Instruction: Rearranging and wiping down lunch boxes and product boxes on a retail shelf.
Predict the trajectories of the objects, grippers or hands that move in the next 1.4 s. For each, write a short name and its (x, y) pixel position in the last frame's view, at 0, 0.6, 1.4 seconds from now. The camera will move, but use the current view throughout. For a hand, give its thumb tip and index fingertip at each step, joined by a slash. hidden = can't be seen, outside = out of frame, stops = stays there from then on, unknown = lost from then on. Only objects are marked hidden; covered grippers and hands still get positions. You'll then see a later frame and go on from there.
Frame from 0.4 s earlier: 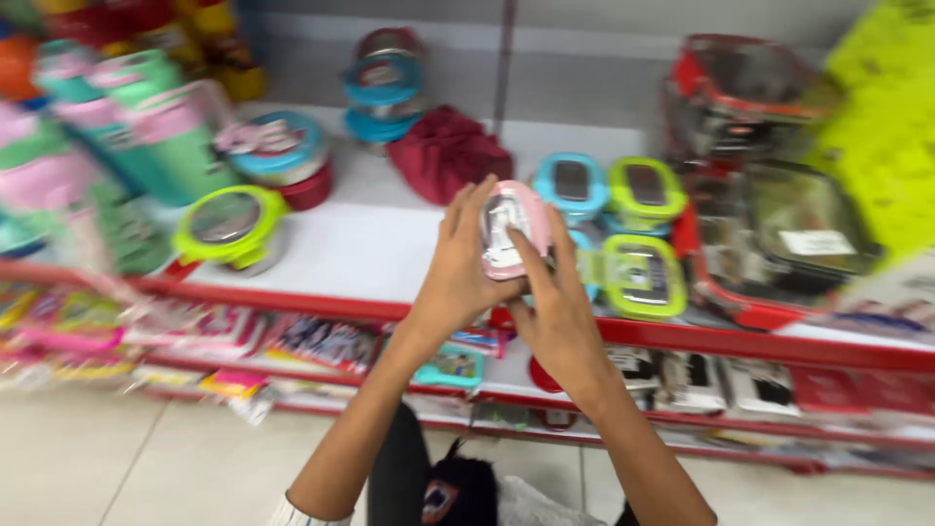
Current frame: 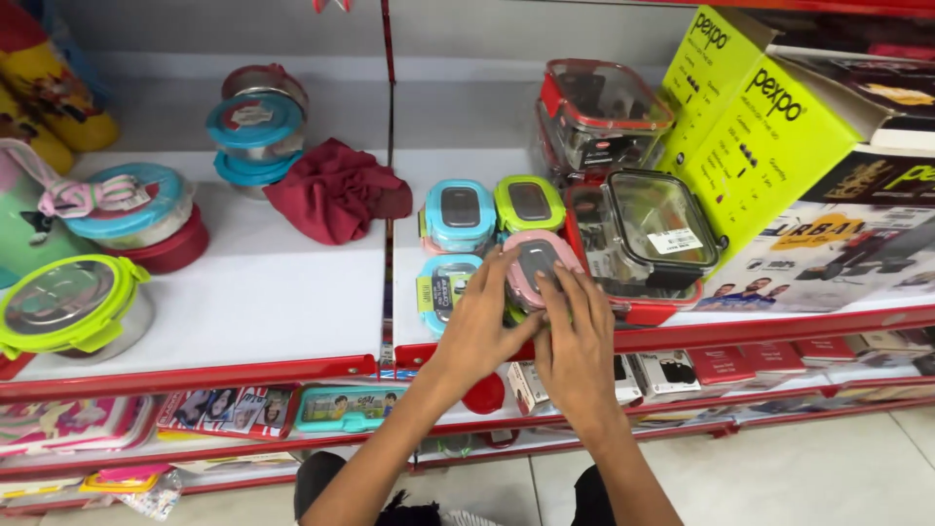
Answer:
maroon cleaning cloth: (336, 190) (300, 187) (328, 293)
left hand: (537, 316)/(510, 246) (390, 218)/(365, 171) (243, 276)/(253, 258)
right hand: (545, 324)/(542, 276) (413, 341)/(397, 317) (311, 315)/(314, 262)

